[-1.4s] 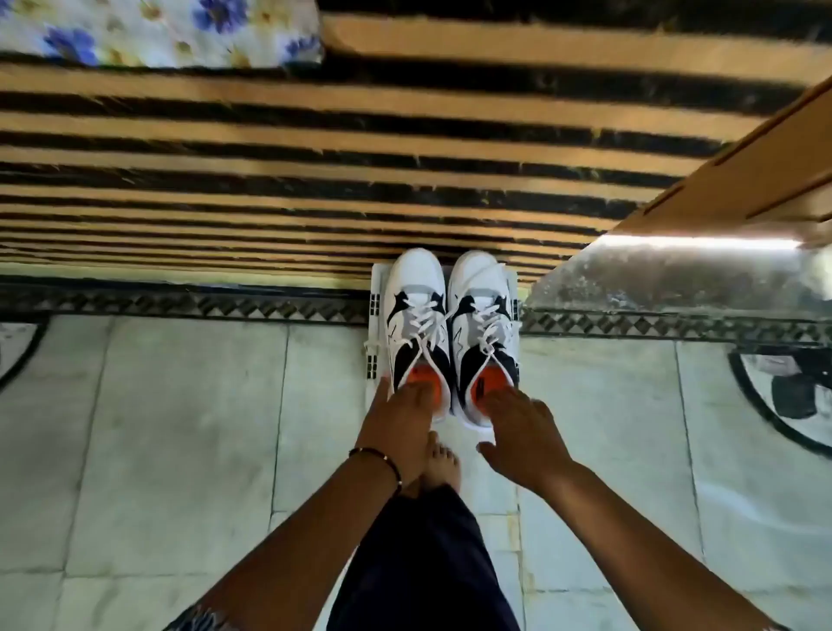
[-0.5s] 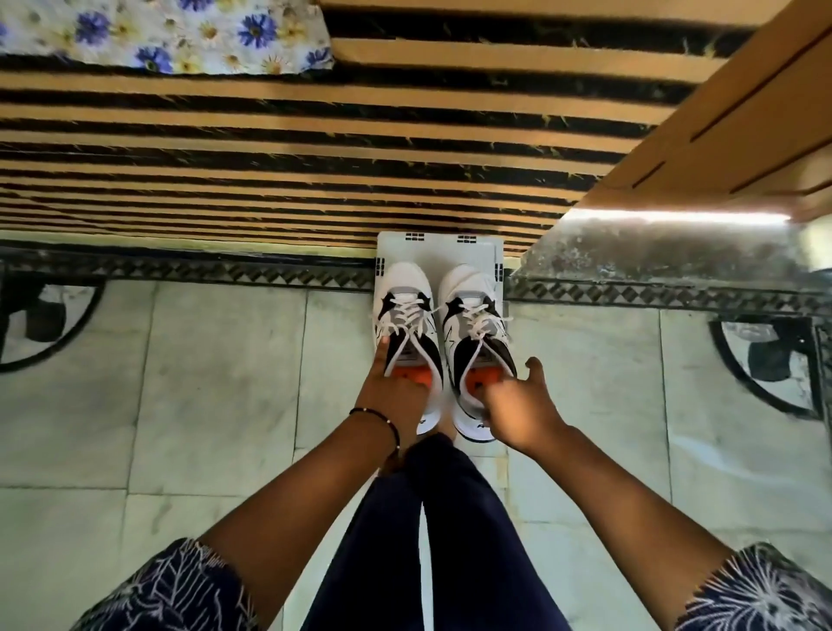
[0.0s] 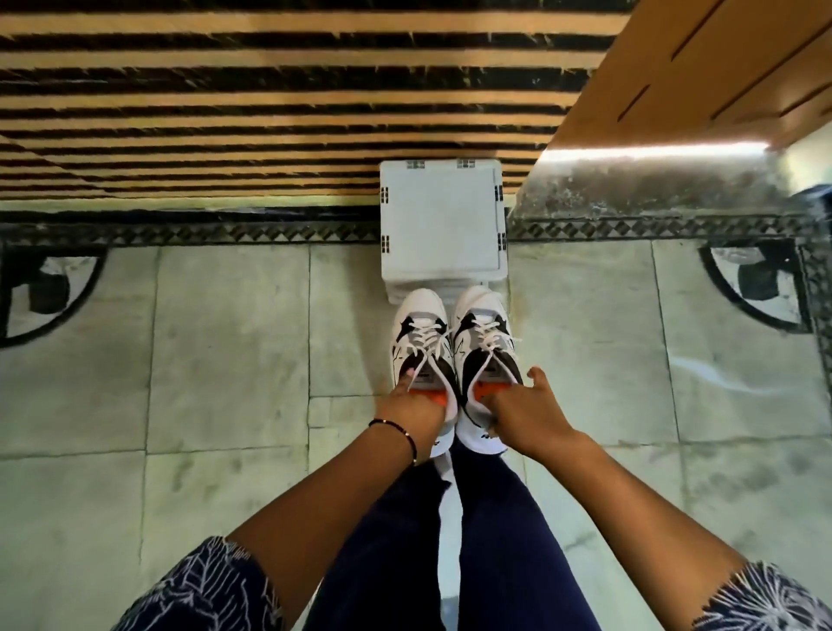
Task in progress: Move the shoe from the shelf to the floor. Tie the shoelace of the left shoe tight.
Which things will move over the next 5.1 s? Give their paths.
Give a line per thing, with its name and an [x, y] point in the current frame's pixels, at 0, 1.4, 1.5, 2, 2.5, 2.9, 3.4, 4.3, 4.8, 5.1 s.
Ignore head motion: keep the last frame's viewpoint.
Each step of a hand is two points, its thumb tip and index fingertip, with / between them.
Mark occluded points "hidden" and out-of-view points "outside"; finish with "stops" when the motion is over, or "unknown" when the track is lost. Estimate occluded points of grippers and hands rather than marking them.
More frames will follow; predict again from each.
white and black laced sneaker: [485, 367] [460, 358] [461, 357] [471, 356] stops
left hand: [427, 418]/[435, 391] [430, 407]/[431, 399] [426, 417]/[424, 408] [434, 378]/[429, 373] [425, 358]/[428, 355] [425, 359]/[428, 353] [429, 365]/[427, 363] [409, 348]/[416, 351] [375, 346]/[382, 345] [391, 349]/[380, 337]
right hand: [487, 411]/[477, 395] [456, 405]/[453, 400] [457, 403]/[456, 397] [443, 368]/[455, 371] [430, 361]/[430, 360] [422, 361]/[421, 364] [431, 360]/[430, 362] [438, 356]/[438, 355] [483, 335]/[481, 336] [471, 334]/[474, 314]

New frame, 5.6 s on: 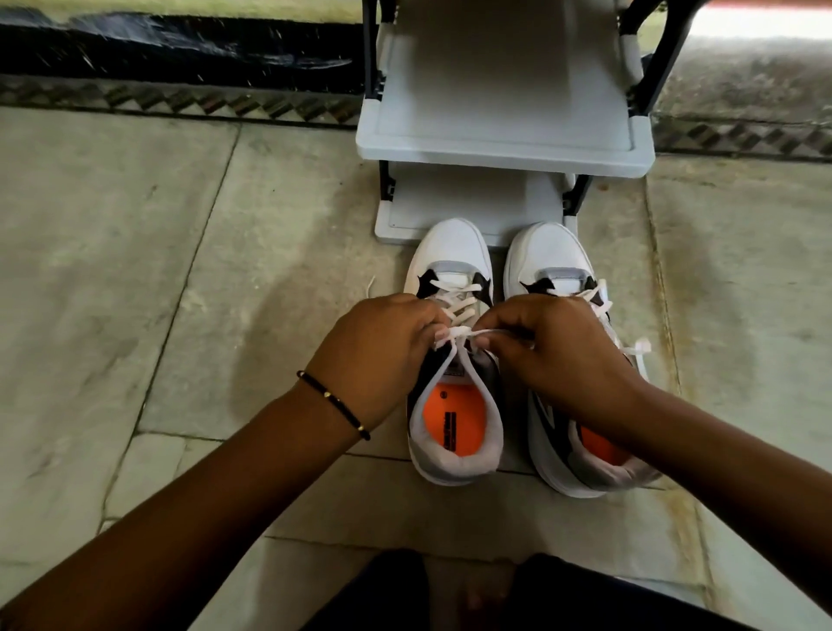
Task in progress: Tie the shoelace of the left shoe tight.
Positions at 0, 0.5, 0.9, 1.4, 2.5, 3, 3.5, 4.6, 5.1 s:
left hand: [446, 314]/[448, 316] [451, 342]/[448, 334] [405, 333]/[400, 348] [440, 346]/[446, 332] [403, 349]/[403, 359] [402, 304]/[434, 318] [434, 314]/[459, 302] [459, 339]/[460, 326] [452, 331]/[452, 320]
right hand: [482, 336]/[471, 341] [477, 343]/[475, 343] [510, 344]/[499, 343] [474, 365]/[466, 350] [508, 355]/[504, 367] [492, 283]/[478, 304] [469, 311]/[448, 303] [466, 336]/[449, 302] [468, 332]/[444, 313]

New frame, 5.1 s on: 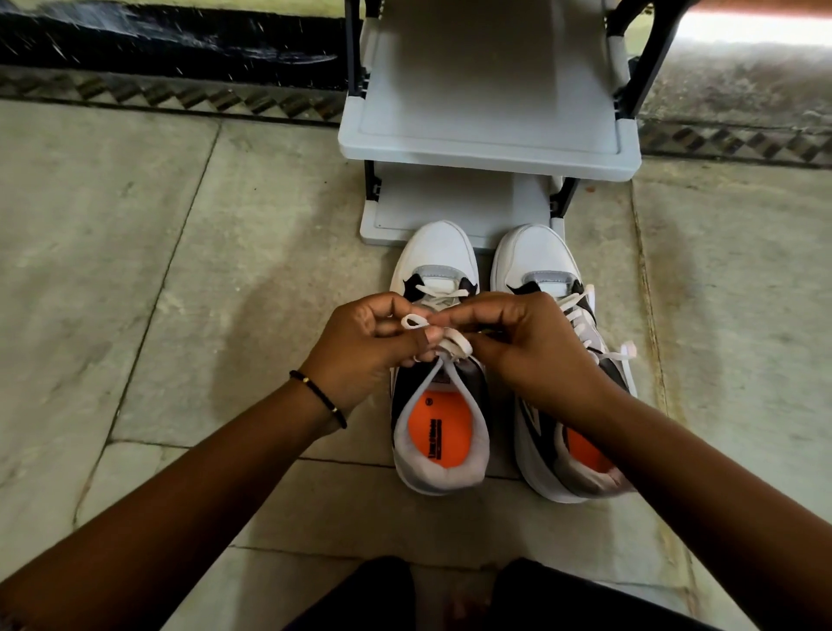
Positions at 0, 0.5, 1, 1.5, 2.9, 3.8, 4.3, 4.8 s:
left hand: [438, 334]/[437, 323] [439, 331]/[442, 332] [436, 324]/[443, 311] [455, 341]/[442, 297] [437, 327]/[451, 319] [391, 353]/[401, 361] [434, 367]/[441, 357] [403, 370]/[418, 383]
right hand: [454, 335]/[429, 316] [452, 327]/[447, 325] [456, 329]/[444, 328] [448, 343]/[446, 340] [438, 336]/[459, 338] [514, 356]/[518, 359] [462, 370]/[460, 368] [478, 378]/[471, 370]

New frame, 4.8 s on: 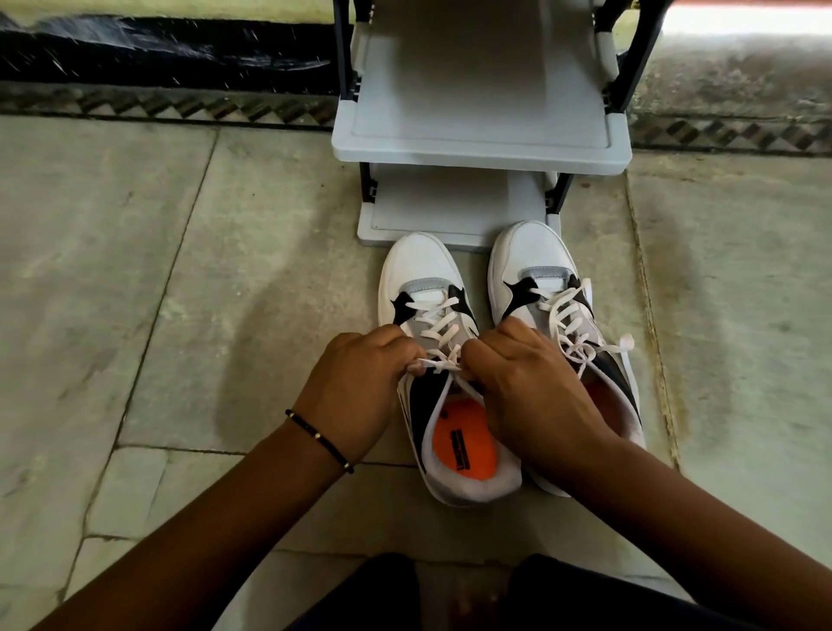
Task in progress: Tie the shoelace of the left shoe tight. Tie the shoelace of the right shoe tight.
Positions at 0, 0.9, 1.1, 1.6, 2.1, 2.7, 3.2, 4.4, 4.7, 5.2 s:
white and black laced sneaker: [443, 367] [384, 350] [384, 349] [394, 339] stops
white and black laced sneaker: [563, 354] [563, 354] [563, 354] [522, 382] [525, 363] [520, 372] stops
left hand: [398, 367]/[413, 380] [366, 375]/[366, 331] [364, 373]/[345, 301] [518, 379]/[519, 342] [498, 299]/[498, 295] [508, 318]/[515, 326] [532, 361]/[514, 359] [545, 382]/[539, 385] [542, 368]/[516, 350] [492, 328]/[506, 249]
right hand: [472, 373]/[465, 364] [383, 383]/[394, 321] [474, 351]/[479, 287] [571, 425]/[563, 397] [577, 307]/[560, 304] [537, 330]/[522, 306] [552, 337]/[560, 310] [538, 323]/[520, 344] [571, 288]/[547, 323] [625, 282]/[593, 323]

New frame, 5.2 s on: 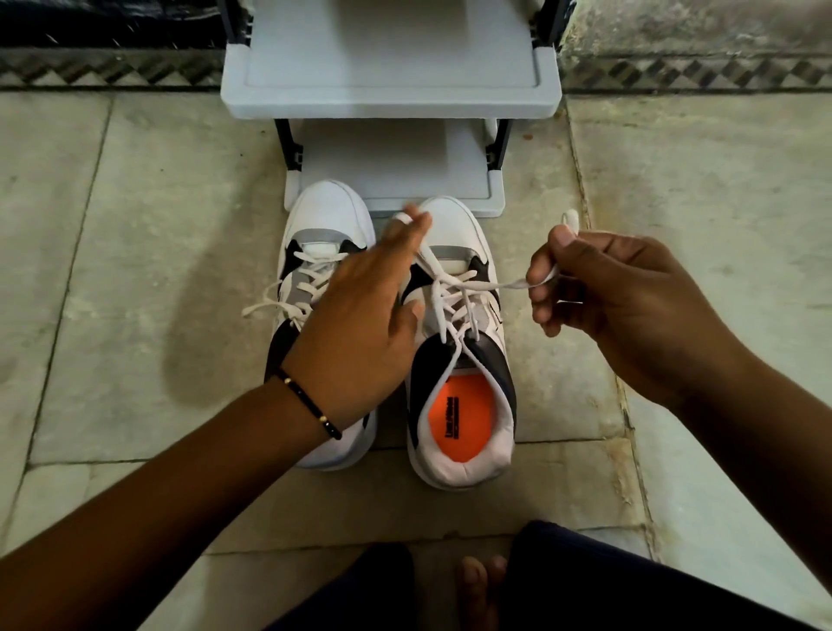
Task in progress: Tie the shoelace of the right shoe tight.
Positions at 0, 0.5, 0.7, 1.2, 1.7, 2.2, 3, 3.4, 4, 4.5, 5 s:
left hand: [424, 298]/[432, 209] [344, 285]/[330, 244] [420, 299]/[434, 259] [427, 303]/[452, 307] [413, 338]/[424, 315] [392, 324]/[414, 335] [403, 275]/[426, 299] [396, 281]/[416, 304] [400, 255]/[411, 284] [386, 345]/[404, 347] [451, 340]/[435, 350]
right hand: [555, 235]/[526, 283] [554, 283]/[561, 333] [514, 283]/[513, 284] [485, 319]/[470, 309] [504, 355]/[500, 345] [515, 336]/[504, 347] [523, 263]/[521, 292] [521, 273]/[531, 295] [522, 263]/[540, 288] [508, 329]/[497, 348] [498, 299]/[483, 326]

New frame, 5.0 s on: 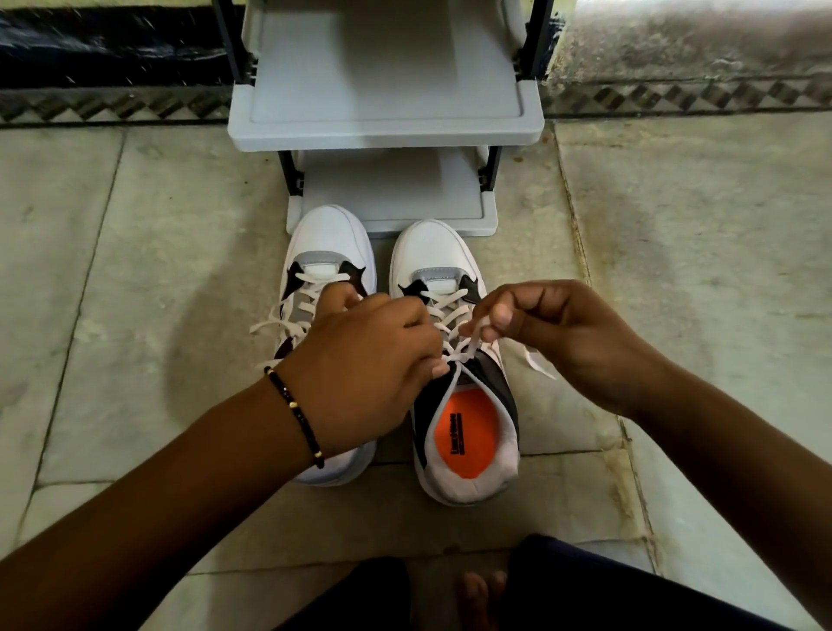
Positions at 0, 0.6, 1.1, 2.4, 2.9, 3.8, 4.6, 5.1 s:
white and black laced sneaker: [455, 360] [455, 360] [455, 360] [455, 360] [456, 361] [456, 377] [456, 387] [459, 387]
left hand: [445, 354]/[430, 364] [444, 314]/[470, 332] [463, 338]/[483, 327] [463, 342]/[454, 338] [464, 348]/[472, 319] [462, 340]/[469, 327] [419, 343]/[441, 332] [382, 355]/[402, 359]
right hand: [488, 314]/[475, 340] [471, 305]/[444, 300] [464, 326]/[448, 289] [471, 331]/[471, 323] [471, 334]/[458, 336] [466, 357]/[494, 362] [481, 344]/[491, 351] [539, 366]/[540, 382]

